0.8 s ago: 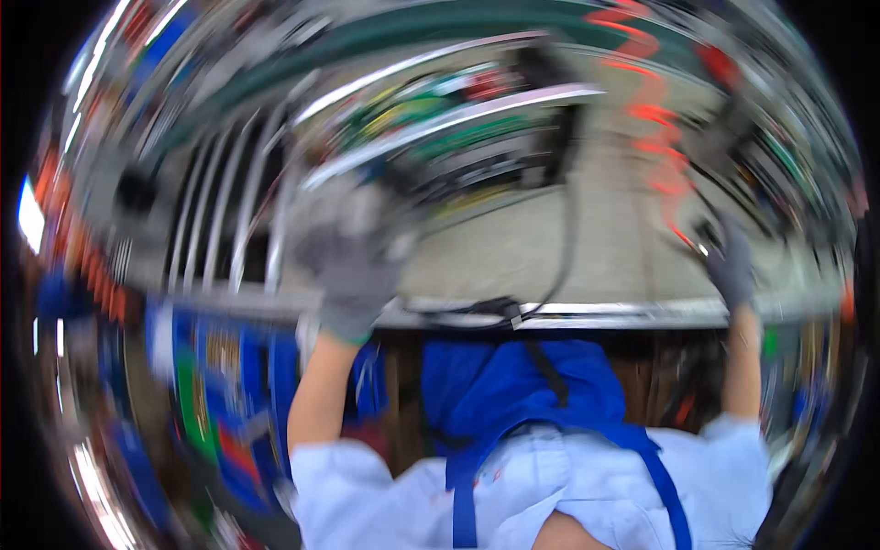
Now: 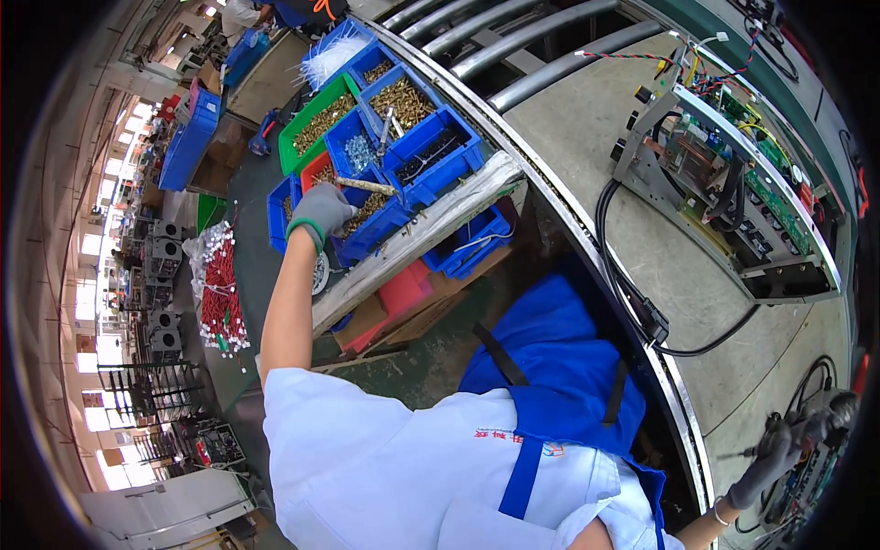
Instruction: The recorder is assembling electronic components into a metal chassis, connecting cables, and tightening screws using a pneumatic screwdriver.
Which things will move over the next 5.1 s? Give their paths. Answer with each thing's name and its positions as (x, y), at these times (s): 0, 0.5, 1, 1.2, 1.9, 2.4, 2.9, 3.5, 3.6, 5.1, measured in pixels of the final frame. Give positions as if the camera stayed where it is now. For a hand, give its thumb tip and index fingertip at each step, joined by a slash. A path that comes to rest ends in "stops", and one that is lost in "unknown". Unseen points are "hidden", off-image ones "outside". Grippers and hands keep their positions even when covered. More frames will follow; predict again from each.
pneumatic screwdriver: (820, 423) (796, 378) (792, 359) (777, 341) (761, 393) (782, 455) (788, 469) hidden hidden hidden
left hand: (352, 212)/(343, 212) (296, 213)/(290, 211) (362, 149)/(369, 136) (437, 164)/(456, 154) (411, 124)/(416, 123) (708, 255)/(713, 267) (736, 262)/(736, 286) (814, 275)/(822, 256) (818, 282)/(822, 270) (837, 269)/(836, 242)
right hand: (788, 430)/(796, 417) (755, 340)/(761, 334) (750, 323)/(772, 308) (742, 317)/(765, 298) (751, 338)/(782, 338) unknown

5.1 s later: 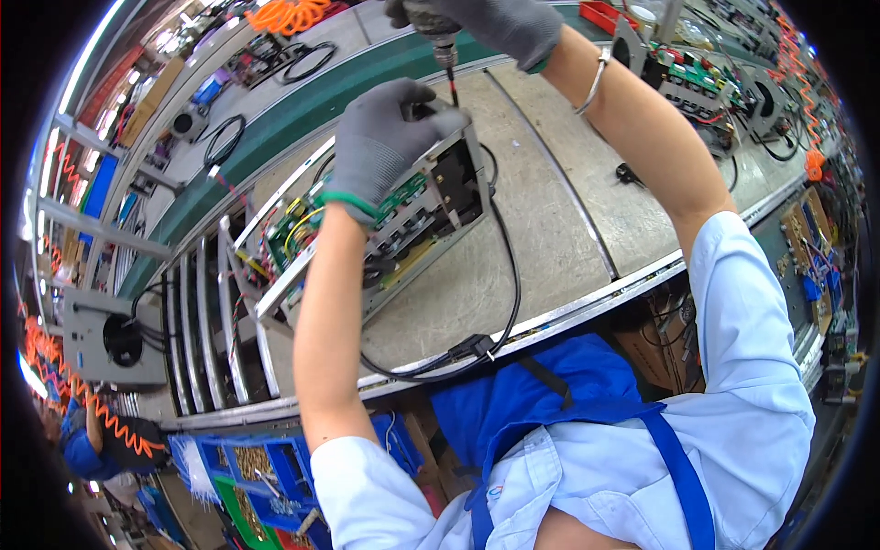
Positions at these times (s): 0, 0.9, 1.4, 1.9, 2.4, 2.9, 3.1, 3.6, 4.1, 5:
pneumatic screwdriver: (437, 14) (592, 226) (604, 235) (682, 176) (626, 181) (285, 200) (289, 177) (242, 199) (177, 254) (164, 264)
left hand: (460, 121)/(440, 109) (373, 296)/(391, 271) (369, 295)/(396, 285) (382, 231)/(369, 218) (305, 247)/(308, 245) (289, 279)/(297, 276) (287, 281)/(295, 278) (277, 286)/(256, 289) (298, 278)/(274, 285) (282, 271)/(287, 267)
right hand: outside (582, 226)/(531, 115) (598, 238)/(550, 115) (716, 173)/(703, 88) (689, 166)/(650, 41) (216, 234)/(195, 141) (220, 216)/(200, 144) (190, 224)/(169, 206) (118, 237)/(127, 236) (103, 278)/(120, 275)

